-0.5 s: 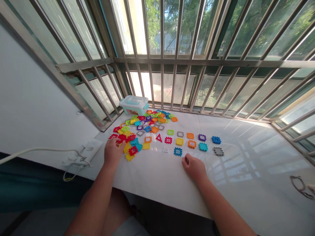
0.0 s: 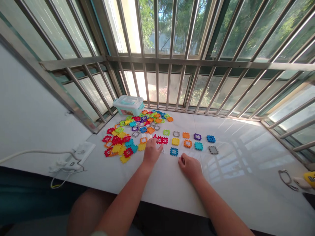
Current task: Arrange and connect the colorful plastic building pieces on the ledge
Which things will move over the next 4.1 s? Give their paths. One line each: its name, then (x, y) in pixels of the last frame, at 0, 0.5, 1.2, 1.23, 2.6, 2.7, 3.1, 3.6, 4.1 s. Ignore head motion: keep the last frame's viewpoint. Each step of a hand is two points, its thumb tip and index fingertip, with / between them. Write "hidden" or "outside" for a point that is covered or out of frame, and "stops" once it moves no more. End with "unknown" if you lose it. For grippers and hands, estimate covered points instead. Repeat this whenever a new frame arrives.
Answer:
red square building piece: (158, 140) (164, 140) stops
red triangle building piece: (155, 137) (155, 137) (155, 137) (155, 137) (154, 138) (154, 138) (164, 141) (175, 167) (179, 166)
left hand: (161, 144)/(159, 143) (166, 143)/(162, 141) (167, 143)/(163, 142) (167, 143)/(163, 142) (157, 141)/(154, 137) (155, 141)/(152, 137) (165, 144)/(165, 140) (173, 170)/(174, 166) (144, 181)/(143, 185)

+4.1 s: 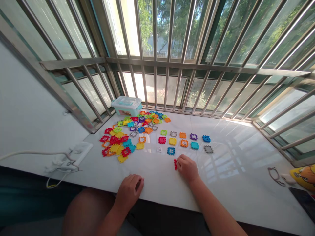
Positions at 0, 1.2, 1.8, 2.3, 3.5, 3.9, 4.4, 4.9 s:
red triangle building piece: (176, 165) (182, 153) (185, 152) stops
red square window piece: (126, 152) (126, 152) (126, 152) (154, 142) (162, 139) stops
left hand: (142, 179)/(141, 184) (141, 180)/(139, 187) (128, 153)/(124, 148) (156, 146)/(154, 138) (162, 142)/(161, 135) stops
right hand: (179, 160)/(178, 165) (182, 154)/(182, 155) (180, 155)/(181, 160) stops

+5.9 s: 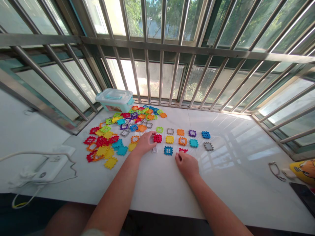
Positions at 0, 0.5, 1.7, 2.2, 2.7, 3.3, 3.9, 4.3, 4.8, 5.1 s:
left hand: (156, 143)/(157, 133) (155, 143)/(157, 133) (155, 142)/(157, 134) (155, 142)/(157, 134) (155, 142)/(157, 134) (156, 140)/(157, 137) (154, 142)/(157, 135) (153, 141)/(155, 134) (153, 139)/(156, 134) (149, 138)/(152, 134)

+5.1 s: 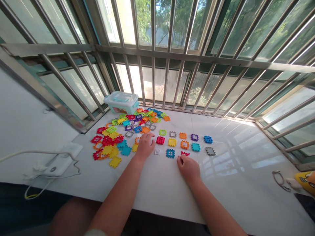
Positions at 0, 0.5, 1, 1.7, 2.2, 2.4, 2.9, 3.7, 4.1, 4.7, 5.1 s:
gray square building piece: (129, 134) (118, 140) (138, 143) (163, 164) (165, 167) (171, 158) (174, 133) stops
left hand: (152, 140)/(155, 136) (131, 137)/(129, 136) (141, 144)/(139, 139) (166, 164)/(162, 161) (170, 169)/(167, 165) (159, 177)/(158, 168) (133, 194)/(130, 202) stops
right hand: (180, 158)/(182, 164) (180, 157)/(181, 163) (180, 157)/(182, 163) (177, 165)/(177, 164) (167, 171)/(164, 163) (173, 162)/(168, 153) (175, 135)/(173, 130) (174, 137)/(171, 133) (174, 137)/(170, 134) (173, 138)/(169, 134) (173, 136)/(170, 131)

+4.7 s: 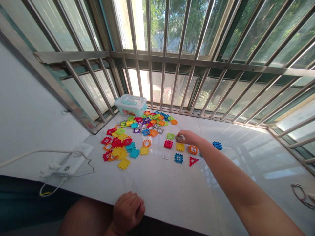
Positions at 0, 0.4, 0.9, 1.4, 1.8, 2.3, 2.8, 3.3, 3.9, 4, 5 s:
right hand: (181, 142)/(177, 138) (182, 140)/(178, 135) (181, 142)/(176, 137) (180, 142)/(175, 137) (180, 142)/(176, 139) (180, 142)/(175, 137) (179, 142)/(176, 136) (181, 142)/(178, 137) (180, 142)/(176, 139) (180, 142)/(176, 139) (189, 189)/(190, 194)

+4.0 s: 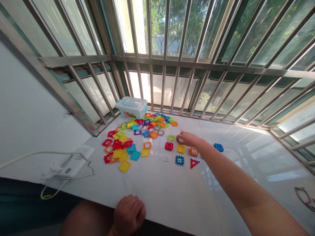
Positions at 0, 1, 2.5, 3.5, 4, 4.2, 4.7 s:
red triangle building piece: (151, 127) (151, 127) (151, 127) (150, 125) (150, 124) (151, 123) (190, 169)
left hand: (142, 202)/(139, 212) (142, 201)/(139, 211) (185, 175)/(185, 165) unknown
right hand: (181, 144)/(177, 140) (191, 192)/(192, 197) (194, 180)/(191, 169) (196, 180)/(194, 174) (195, 180)/(194, 176) (196, 180)/(194, 176) (197, 179)/(197, 173)

